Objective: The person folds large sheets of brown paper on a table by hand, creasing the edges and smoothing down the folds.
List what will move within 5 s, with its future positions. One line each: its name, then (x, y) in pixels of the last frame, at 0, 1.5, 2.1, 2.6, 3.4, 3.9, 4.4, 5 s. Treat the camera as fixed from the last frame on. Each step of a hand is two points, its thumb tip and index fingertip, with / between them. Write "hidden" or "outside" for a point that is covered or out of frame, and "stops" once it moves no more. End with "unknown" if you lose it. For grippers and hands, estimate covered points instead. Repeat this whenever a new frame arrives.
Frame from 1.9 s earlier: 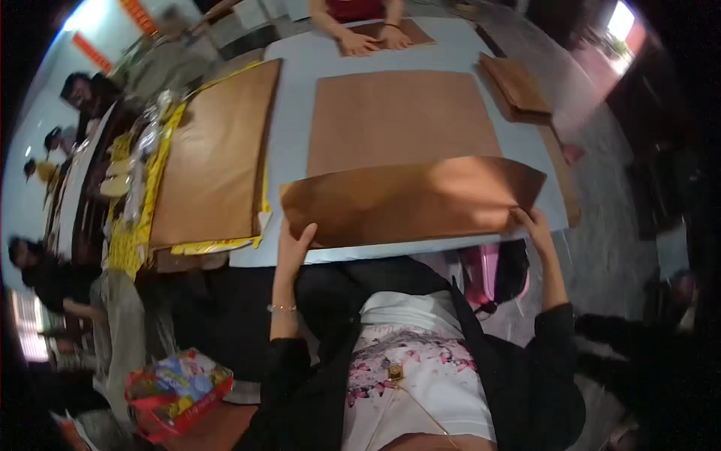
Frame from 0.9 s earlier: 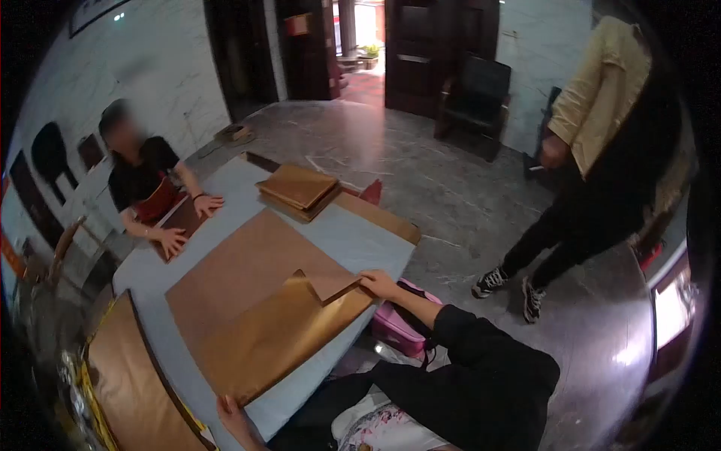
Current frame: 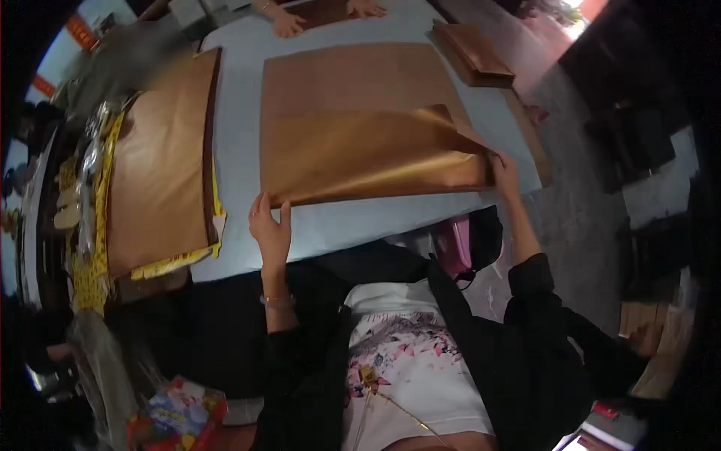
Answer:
large brown paper sheet with a gold side: (370, 133) (375, 147) (374, 151) (377, 153) (362, 151) (360, 153) (356, 156) (339, 161)
left hand: (284, 205)/(267, 194) (286, 248)/(287, 249) (285, 250)/(288, 256) (286, 249)/(284, 248) (282, 241)/(285, 247) (280, 242)/(283, 248) (287, 250)/(280, 247) (280, 250)/(278, 252)
right hand: (491, 156)/(487, 156) (480, 155)/(480, 166) (500, 166)/(490, 173) (488, 159)/(484, 169) (487, 160)/(483, 167) (495, 168)/(488, 176) (494, 166)/(490, 168) (461, 153)/(466, 153)

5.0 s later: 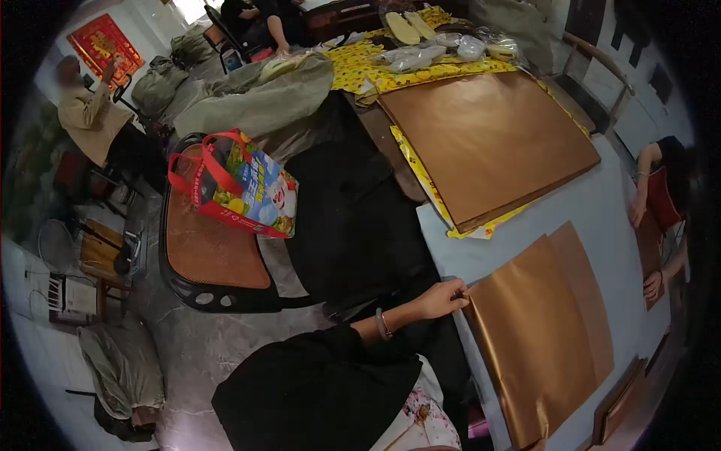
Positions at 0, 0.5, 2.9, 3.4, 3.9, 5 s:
large brown paper sheet with a gold side: (541, 333) (540, 332) hidden (544, 334) (546, 349) (543, 346)

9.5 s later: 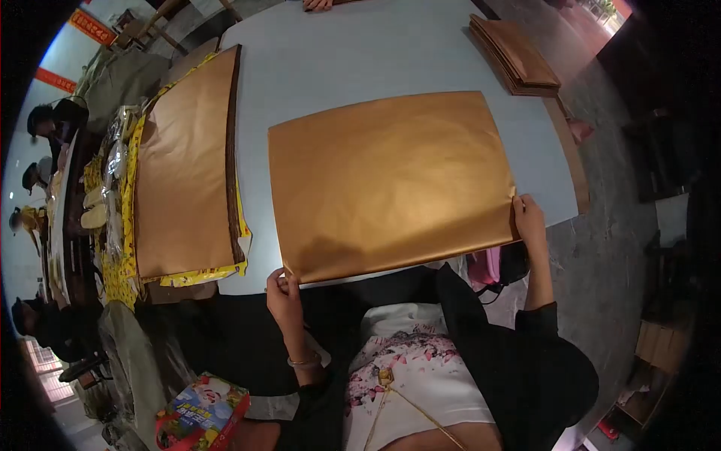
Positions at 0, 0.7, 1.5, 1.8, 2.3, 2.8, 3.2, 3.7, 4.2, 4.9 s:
large brown paper sheet with a gold side: (392, 184) (383, 183) (379, 185) (376, 183) (374, 171) (349, 174) (352, 192) (354, 192) (358, 189) (397, 186)
left hand: (292, 277)/(283, 271) (293, 277)/(283, 268) (289, 278)/(286, 269) (273, 219)/(278, 232) (273, 138)/(278, 146) (265, 152)/(265, 152) (265, 173)/(263, 170) (267, 168)/(264, 157) (268, 167)/(268, 162) (261, 168)/(258, 155)
right hand: (517, 197)/(520, 203) (515, 195)/(519, 202) (518, 198)/(521, 206) (516, 199)/(518, 204) (516, 194)/(515, 202) (363, 92)/(352, 77) (268, 136)/(265, 132) (271, 140)/(266, 136) (272, 137)/(265, 135) (278, 145)/(270, 132)

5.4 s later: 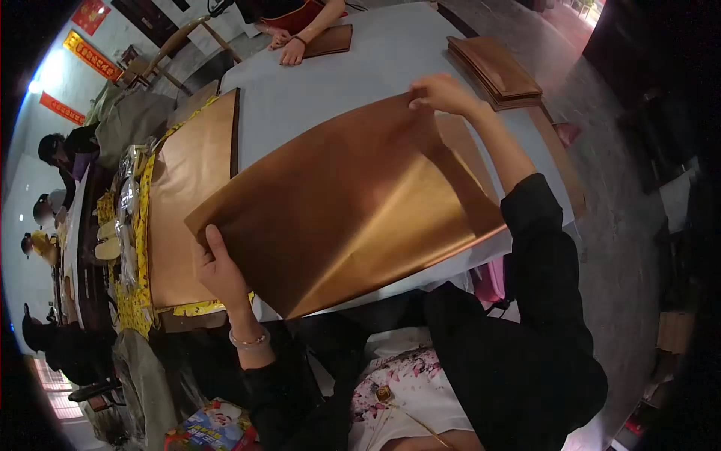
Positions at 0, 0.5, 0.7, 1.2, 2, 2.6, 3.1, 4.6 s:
large brown paper sheet with a gold side: (349, 209) (358, 199) (360, 197) (367, 198) (366, 202) stops
left hand: (209, 228)/(211, 215) (200, 231)/(202, 218) (196, 233)/(195, 218) (197, 229)/(195, 215) (206, 227)/(212, 215) (207, 227)/(208, 217) (206, 230)/(210, 222) (205, 239)/(202, 226)
right hand: (413, 106)/(414, 98) (440, 92)/(437, 92) (444, 86)/(439, 87) (445, 84)/(438, 86) (431, 96)/(429, 89) (431, 98)/(429, 92) (432, 95)/(429, 91) (446, 93)/(444, 91)

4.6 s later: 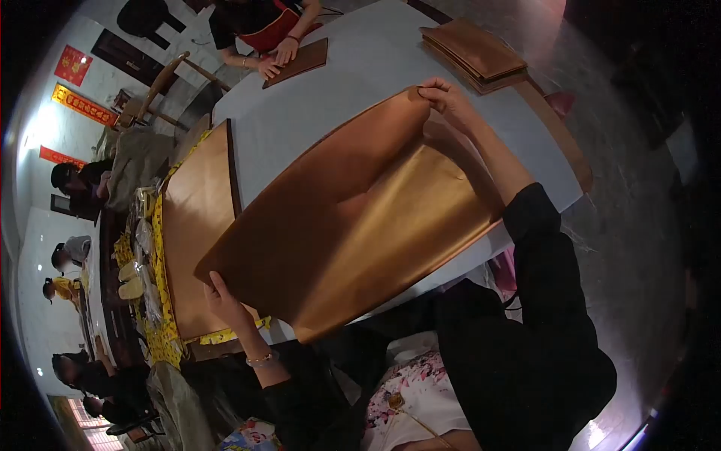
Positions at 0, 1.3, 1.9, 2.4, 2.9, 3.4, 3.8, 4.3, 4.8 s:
large brown paper sheet with a gold side: (355, 220) (328, 201) (113, 340) (357, 439) (391, 327) (395, 336) (389, 362) (384, 315) (385, 310)
left hand: (212, 274)/(209, 262) (176, 234)/(184, 228) unknown
right hand: (423, 89)/(421, 87) (403, 35)/(396, 37) unknown

